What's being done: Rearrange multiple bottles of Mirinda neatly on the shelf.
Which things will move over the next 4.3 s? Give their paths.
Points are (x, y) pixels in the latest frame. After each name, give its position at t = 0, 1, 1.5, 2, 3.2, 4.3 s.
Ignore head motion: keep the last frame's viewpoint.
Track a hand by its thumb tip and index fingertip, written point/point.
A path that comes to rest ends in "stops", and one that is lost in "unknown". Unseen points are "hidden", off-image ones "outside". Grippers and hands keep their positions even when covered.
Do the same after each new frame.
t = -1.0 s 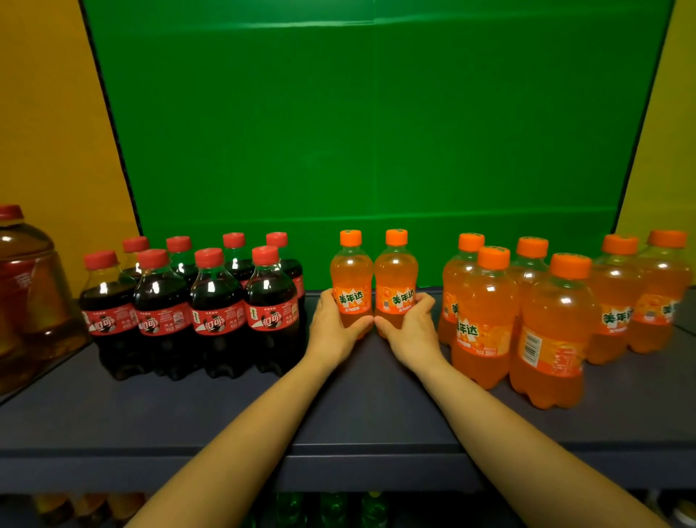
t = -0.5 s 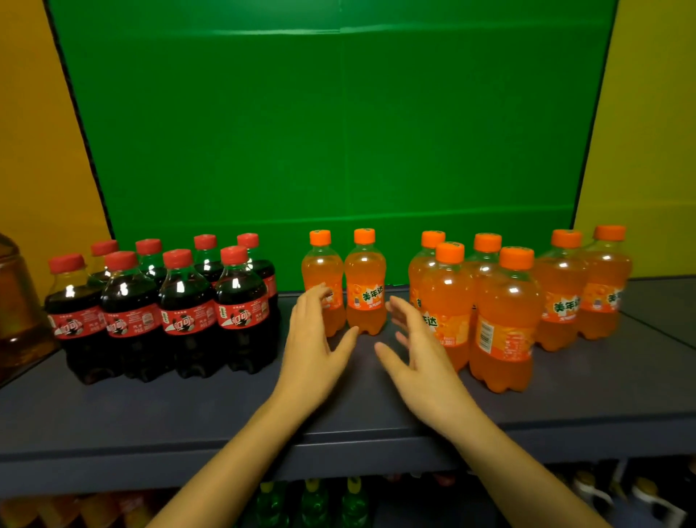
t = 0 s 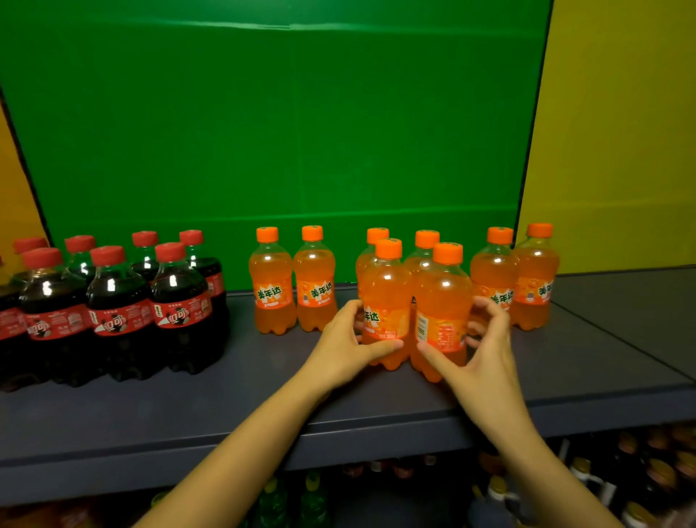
orange Mirinda bottle: (386, 305) (274, 307) (266, 304) stops
orange Mirinda bottle: (443, 312) (327, 303) (317, 301) stops
orange Mirinda bottle: (371, 267) (371, 267) (371, 267) (371, 267) (375, 281) (365, 276)
orange Mirinda bottle: (421, 269) (421, 269) (421, 269) (421, 269) (420, 284) (406, 276)
left hand: (401, 343)/(380, 301) (298, 336)/(264, 301) (284, 330)/(259, 299) (285, 330)/(256, 294) (387, 314)/(360, 292) (377, 311)/(339, 278)
right hand: (415, 345)/(464, 294) (292, 331)/(337, 290) (296, 342)/(332, 286) (293, 337)/(332, 282) (408, 315)/(431, 277) (400, 305)/(418, 271)

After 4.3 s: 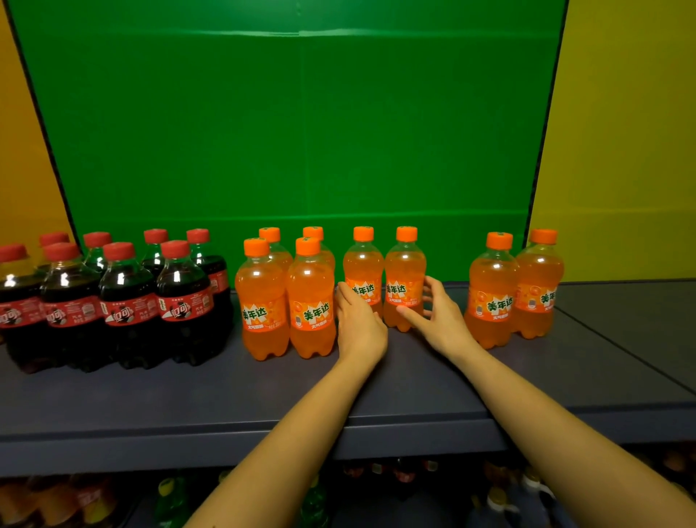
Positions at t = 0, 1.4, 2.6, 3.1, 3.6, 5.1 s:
orange Mirinda bottle: (363, 278) (358, 263) stops
orange Mirinda bottle: (405, 279) (400, 262) stops
orange Mirinda bottle: (493, 290) (486, 288) (368, 300) stops
orange Mirinda bottle: (536, 284) (532, 283) (422, 300) (417, 298) stops
left hand: (374, 313)/(338, 278) (523, 322)/(475, 290) (404, 330)/(361, 288) (387, 317)/(350, 277) (326, 329)/(291, 305) (293, 321)/(266, 278)
right hand: (397, 308)/(417, 274) (523, 316)/(533, 279) (407, 332)/(421, 296) (403, 331)/(415, 292) (400, 331)/(422, 286) (387, 318)/(418, 269)

